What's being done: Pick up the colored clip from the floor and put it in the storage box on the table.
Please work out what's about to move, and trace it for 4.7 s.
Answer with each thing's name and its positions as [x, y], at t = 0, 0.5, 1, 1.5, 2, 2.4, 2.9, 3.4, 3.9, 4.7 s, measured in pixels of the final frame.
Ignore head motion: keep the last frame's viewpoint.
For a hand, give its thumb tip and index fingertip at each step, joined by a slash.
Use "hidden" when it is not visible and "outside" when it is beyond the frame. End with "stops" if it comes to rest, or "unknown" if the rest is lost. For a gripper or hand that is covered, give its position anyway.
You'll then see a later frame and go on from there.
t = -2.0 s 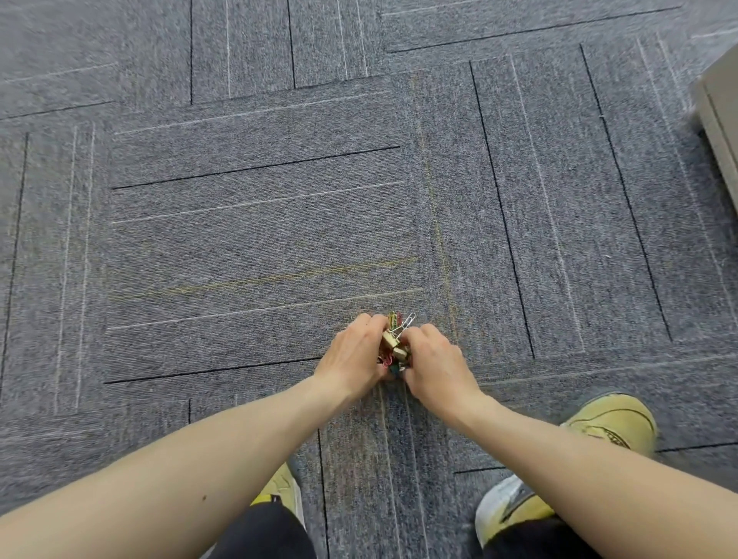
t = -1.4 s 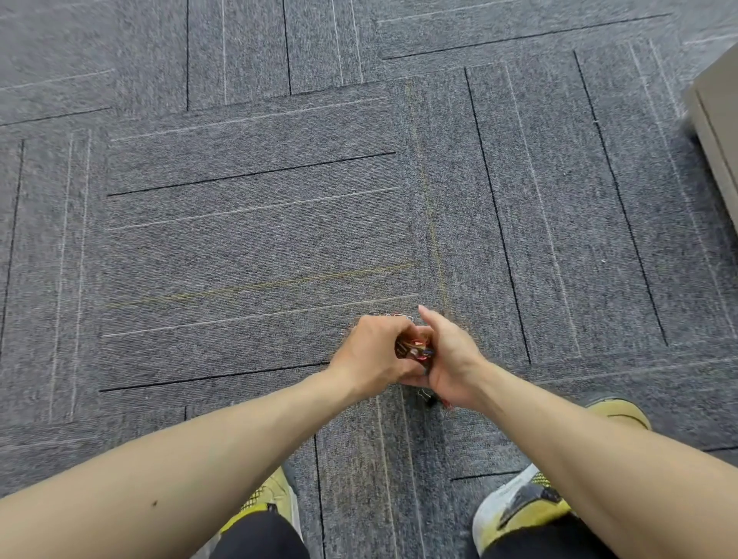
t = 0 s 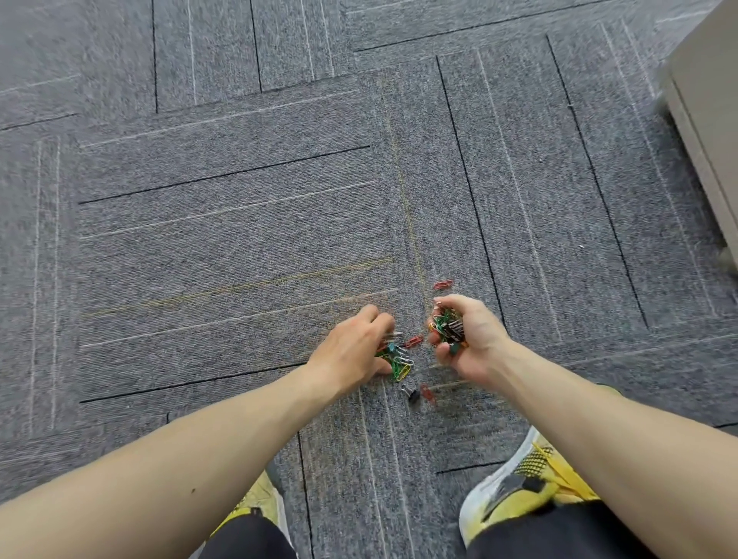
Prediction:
bunch of binder clips and paper clips: [447, 327] [451, 323] [484, 199] hidden hidden hidden hidden hidden hidden hidden
small bunch of colored paper clips: [386, 346] [378, 331] [387, 187] hidden hidden hidden hidden hidden hidden hidden
left hand: [394, 363]/[389, 323] [399, 345]/[391, 334] [415, 208]/[399, 200] unknown
right hand: [431, 305]/[435, 312] [431, 295]/[440, 305] [458, 162]/[479, 173] unknown

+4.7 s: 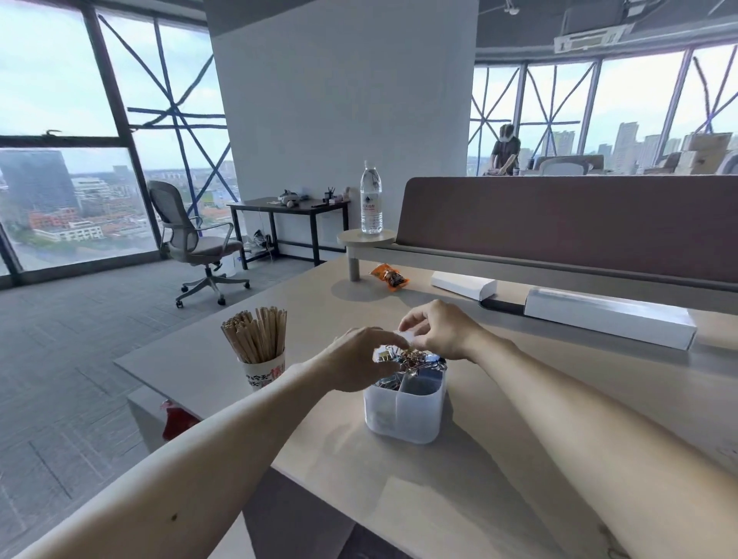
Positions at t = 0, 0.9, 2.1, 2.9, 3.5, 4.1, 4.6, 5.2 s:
red binder clip: hidden hidden [430, 363] [439, 339] hidden hidden hidden hidden
left hand: [398, 363]/[407, 346] [378, 361]/[389, 356] [330, 357]/[342, 357] [429, 380]/[420, 368] [410, 373]/[406, 361] outside outside outside
right hand: [409, 340]/[400, 331] [416, 353]/[409, 354] [446, 369]/[434, 352] [450, 319]/[447, 321] [445, 343]/[438, 346] outside outside outside

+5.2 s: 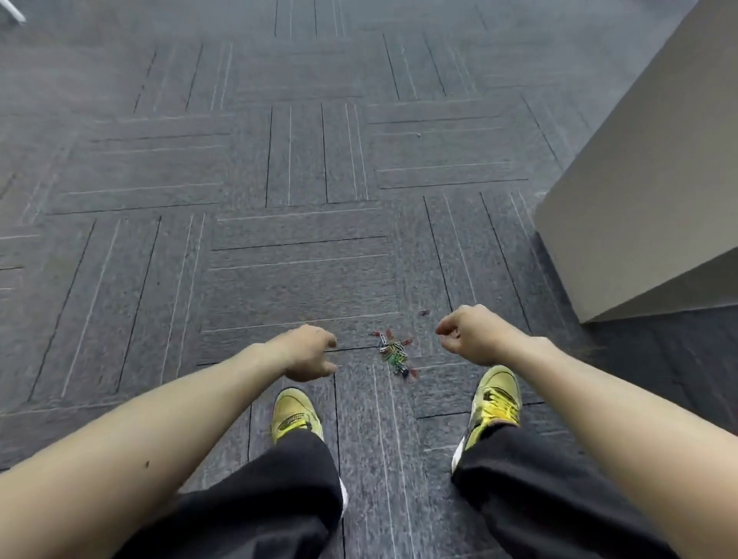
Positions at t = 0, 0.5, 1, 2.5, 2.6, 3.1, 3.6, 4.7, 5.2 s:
pile of colored paper clips: [395, 355] [395, 355] [396, 356] [399, 360] [397, 359] [398, 353] [424, 357] [440, 354] [439, 356]
left hand: [338, 366]/[335, 340] [367, 346]/[368, 316] [390, 363]/[391, 334] [399, 369]/[393, 351] [397, 367]/[394, 351] [400, 356]/[399, 349] [427, 344]/[433, 339] [409, 374]/[403, 362] [408, 376]/[401, 373]
right hand: [443, 339]/[441, 338] [438, 317]/[423, 302] [416, 362]/[401, 334] [407, 357]/[405, 348] [406, 356]/[404, 349] [406, 345]/[400, 351] [417, 336]/[409, 339] [430, 338]/[435, 343] [429, 339]/[430, 345]

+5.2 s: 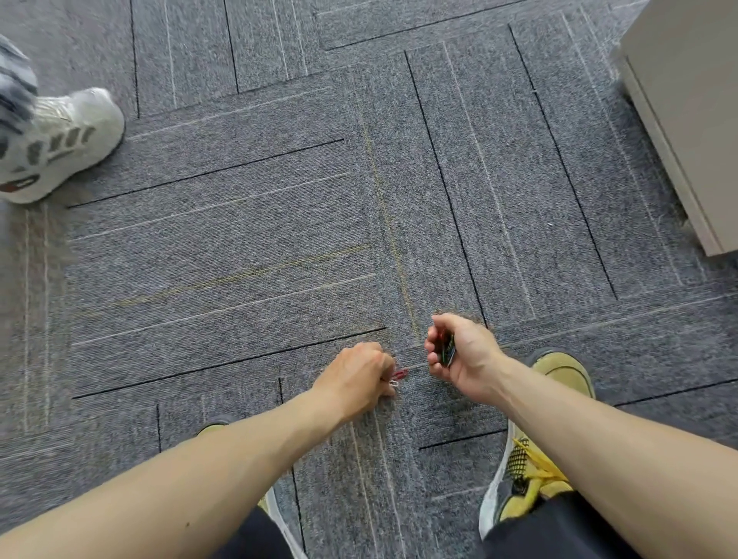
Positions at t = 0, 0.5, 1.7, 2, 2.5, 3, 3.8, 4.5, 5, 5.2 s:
pile of colored paper clips: [446, 348] [442, 351] [453, 346] [454, 346] [453, 346] [447, 341] [443, 337] [477, 256] hidden hidden
left hand: [397, 385]/[386, 380] [407, 359]/[404, 355] [405, 369]/[399, 366] [405, 363]/[403, 359] [406, 360]/[404, 364] [440, 326]/[439, 319] [416, 337]/[411, 333] [390, 250]/[385, 250] unknown
right hand: [428, 320]/[429, 336] [430, 319]/[418, 339] [436, 320]/[438, 335] [438, 320]/[439, 334] [439, 321]/[440, 335] [432, 306]/[422, 317] [428, 308]/[420, 326] [449, 232]/[467, 238] unknown

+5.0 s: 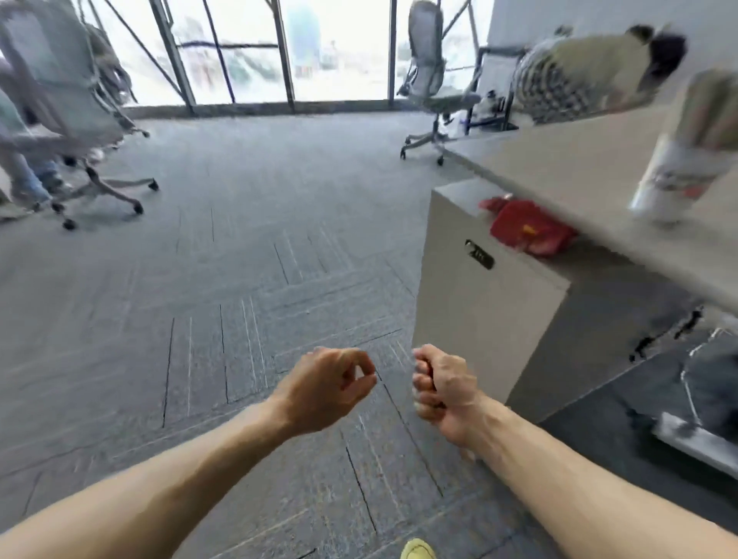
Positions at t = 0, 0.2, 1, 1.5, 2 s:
left hand: [373, 378]/[369, 380] [496, 332]/[485, 340] outside outside outside
right hand: [414, 355]/[428, 367] [568, 318]/[615, 348] unknown

